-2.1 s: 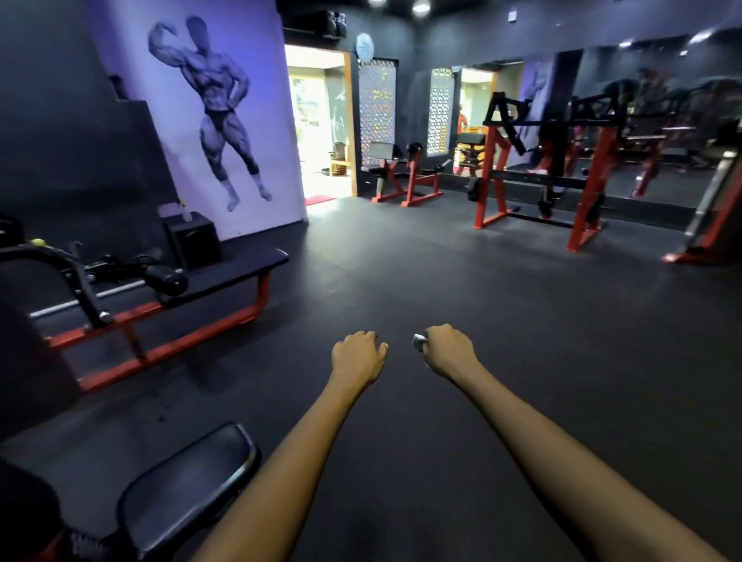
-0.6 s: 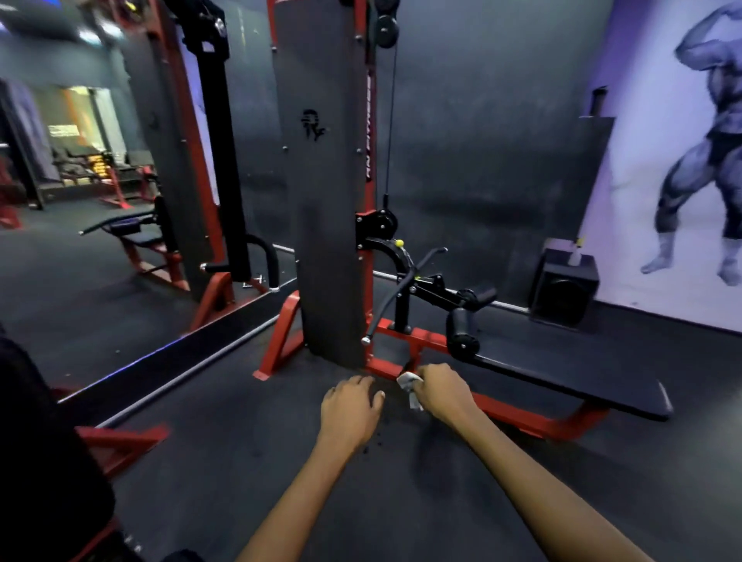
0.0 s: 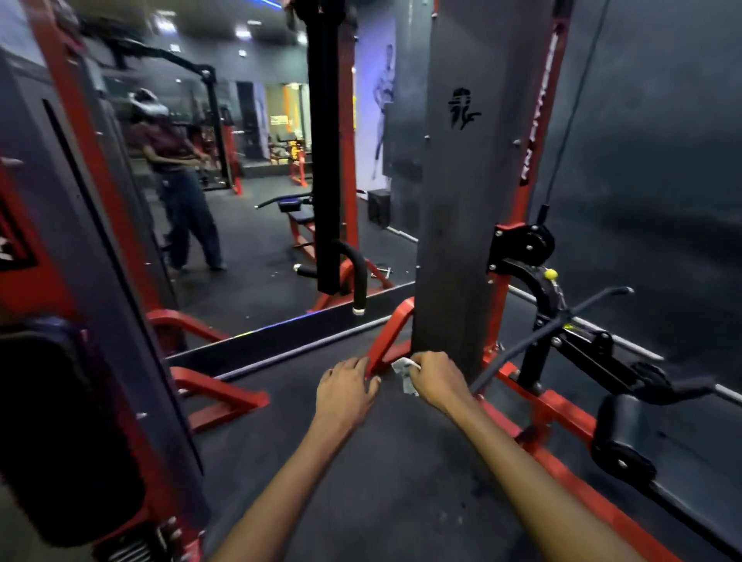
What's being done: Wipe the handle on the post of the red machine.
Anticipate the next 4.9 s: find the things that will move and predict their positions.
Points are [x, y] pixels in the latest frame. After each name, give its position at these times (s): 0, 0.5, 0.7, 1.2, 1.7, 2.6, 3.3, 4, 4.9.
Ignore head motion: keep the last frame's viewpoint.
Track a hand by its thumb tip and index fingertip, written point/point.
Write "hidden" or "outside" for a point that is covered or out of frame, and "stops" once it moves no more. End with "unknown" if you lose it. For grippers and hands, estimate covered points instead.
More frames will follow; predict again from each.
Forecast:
white cleaning wipe: [406, 372] [375, 288] [364, 253] [340, 236] [336, 237] [356, 238] [362, 254] [371, 264] [368, 254]
left hand: [378, 374]/[369, 355] [344, 285]/[335, 269] [337, 234]/[328, 215] [338, 194]/[329, 166] [335, 192]/[328, 166] [335, 207]/[328, 181] [337, 216]/[329, 191] stops
right hand: [409, 370]/[407, 372] [384, 284]/[378, 291] [371, 250]/[364, 252] [343, 250]/[337, 237] [336, 243]/[331, 245] [358, 240]/[350, 237] [362, 255]/[356, 259] [382, 273]/[372, 266] [369, 260]/[359, 255]

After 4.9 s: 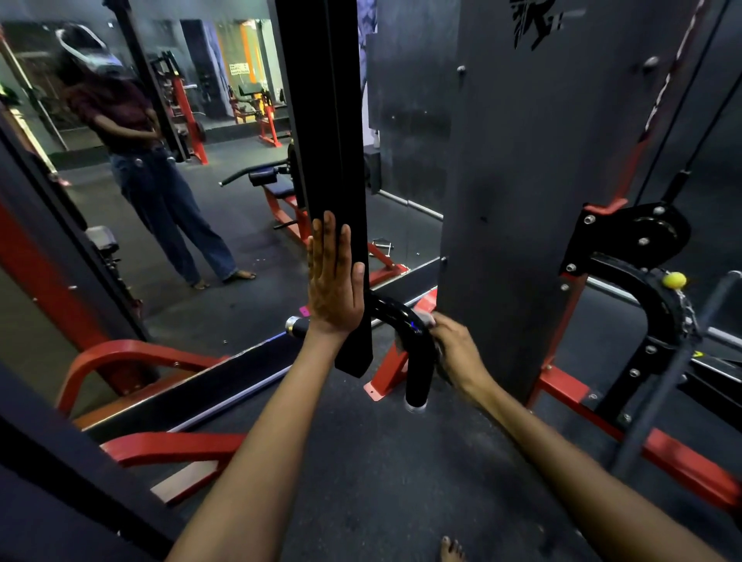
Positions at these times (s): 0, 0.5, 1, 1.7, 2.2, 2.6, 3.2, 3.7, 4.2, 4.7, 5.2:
white cleaning wipe: [423, 320] [437, 351] [428, 346] [412, 366] [403, 366] [456, 316] [427, 334] [432, 398] [416, 392] [431, 409] [434, 351]
left hand: [354, 256]/[338, 216] [354, 258]/[338, 217] [355, 258]/[340, 218] [356, 257]/[340, 221] [356, 259]/[338, 222] [360, 259]/[336, 225] [356, 261]/[335, 227] [362, 257]/[341, 222] [361, 260]/[338, 226] [358, 263]/[334, 228] [351, 359]/[344, 336]
right hand: [427, 331]/[406, 321] [438, 363]/[416, 349] [441, 378]/[431, 339] [424, 391]/[411, 385] [410, 401]/[411, 402] [465, 330]/[463, 301] [421, 378]/[416, 335] [440, 426]/[429, 389] [429, 375]/[418, 382] [439, 398]/[422, 405] [439, 353]/[439, 357]

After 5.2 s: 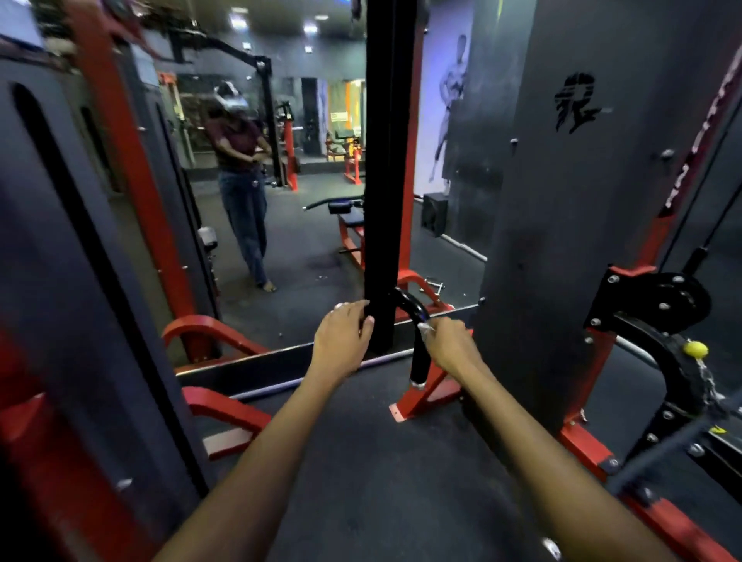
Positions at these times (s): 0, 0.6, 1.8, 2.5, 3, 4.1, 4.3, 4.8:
white cleaning wipe: [424, 328] [334, 376] [330, 262] [396, 254] [435, 278] [356, 308] [357, 314] [346, 320]
left hand: [368, 317]/[367, 305] [286, 392]/[273, 366] [309, 259]/[308, 249] [379, 251]/[391, 244] [433, 272]/[452, 267] [362, 247]/[386, 200] [365, 253]/[386, 202] [370, 249]/[387, 205]
right hand: [427, 328]/[428, 335] [338, 373]/[336, 379] [332, 260]/[331, 264] [394, 252]/[399, 256] [430, 275]/[439, 281] [347, 306]/[357, 312] [348, 312]/[359, 317] [347, 322]/[347, 318]

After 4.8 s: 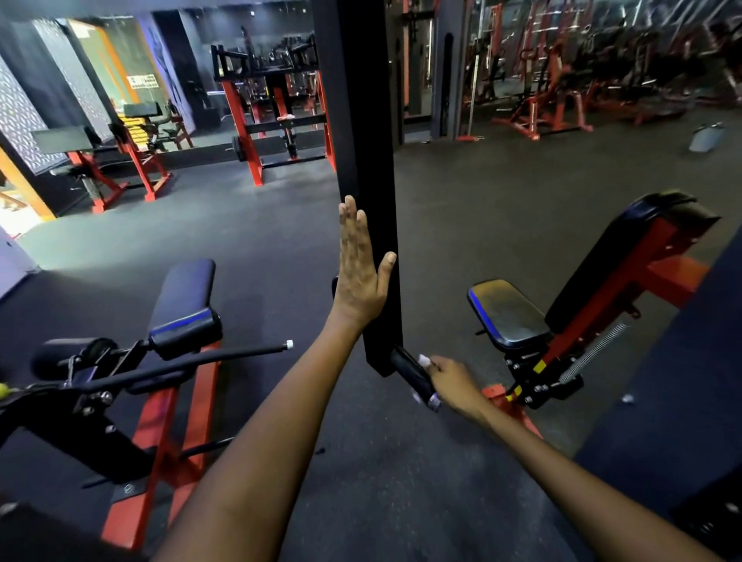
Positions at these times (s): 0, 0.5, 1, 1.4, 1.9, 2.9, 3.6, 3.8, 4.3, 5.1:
white cleaning wipe: [424, 365] [416, 390] [422, 395] [405, 387] [407, 376] [402, 375] [402, 342] [411, 382] [407, 362] [440, 391]
left hand: [386, 245]/[353, 202] [382, 248]/[353, 207] [384, 248]/[356, 210] [383, 249]/[357, 211] [383, 251]/[356, 212] [379, 256]/[354, 218] [379, 256]/[355, 218] [378, 258]/[353, 220] [381, 259]/[356, 220] [387, 258]/[365, 218]
right hand: [422, 359]/[423, 382] [425, 367]/[420, 383] [427, 364]/[427, 392] [423, 399]/[403, 395] [427, 401]/[418, 404] [408, 348]/[397, 368] [407, 353]/[399, 336] [423, 399]/[403, 378] [411, 400]/[409, 398] [443, 411]/[440, 411]

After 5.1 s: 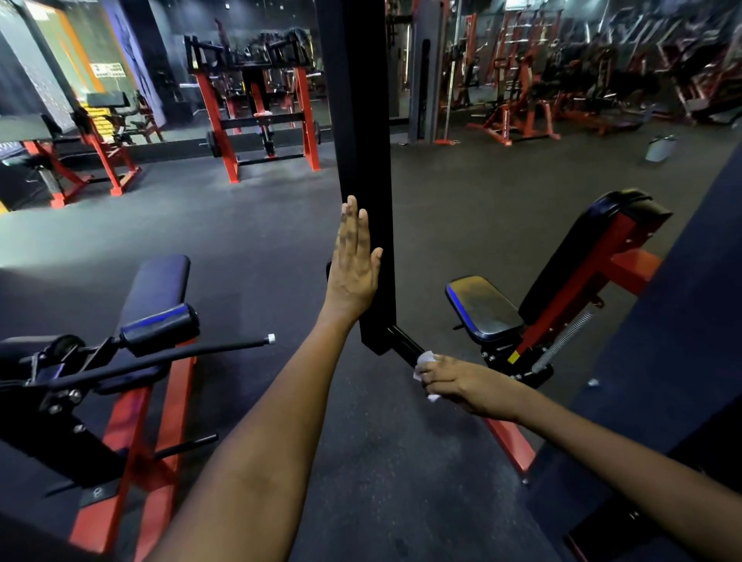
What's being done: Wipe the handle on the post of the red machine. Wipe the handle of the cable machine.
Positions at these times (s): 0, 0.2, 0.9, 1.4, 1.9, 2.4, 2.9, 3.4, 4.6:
white cleaning wipe: [425, 371] [451, 334] [395, 363] [429, 368] [487, 329] [536, 326] [538, 325] [489, 259] [318, 209]
left hand: [376, 243]/[356, 202] [383, 244]/[356, 204] [378, 252]/[350, 217] [375, 253]/[343, 217] [398, 279]/[369, 229] [483, 333]/[466, 300] [513, 335]/[488, 321] [474, 262]/[455, 260] [318, 222]/[301, 224]
right hand: [429, 389]/[425, 390] [451, 326]/[439, 325] [404, 341]/[395, 360] [433, 359]/[425, 373] [487, 328]/[486, 345] [542, 327]/[538, 331] [540, 326]/[543, 332] [492, 257]/[490, 259] [318, 208]/[324, 212]

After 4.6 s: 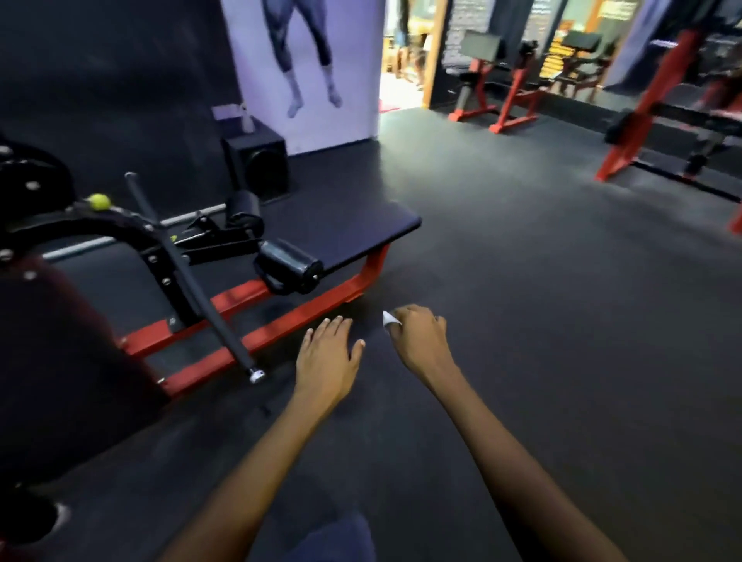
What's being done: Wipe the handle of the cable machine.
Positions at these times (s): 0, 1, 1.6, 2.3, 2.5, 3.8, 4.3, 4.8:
white cleaning wipe: [390, 319] [246, 280] [226, 333] [243, 361] [226, 330] [192, 299] [190, 290] [189, 289]
left hand: [359, 337]/[346, 313] [225, 320]/[197, 322] [267, 365]/[232, 391] [263, 368]/[229, 382] [265, 367]/[230, 384] [242, 337]/[216, 328] stops
right hand: [393, 318]/[395, 333] [248, 274]/[251, 281] [232, 331]/[222, 337] [254, 344]/[242, 362] [243, 322]/[224, 332] [206, 291]/[188, 297] [194, 286]/[189, 294] [205, 286]/[185, 289]

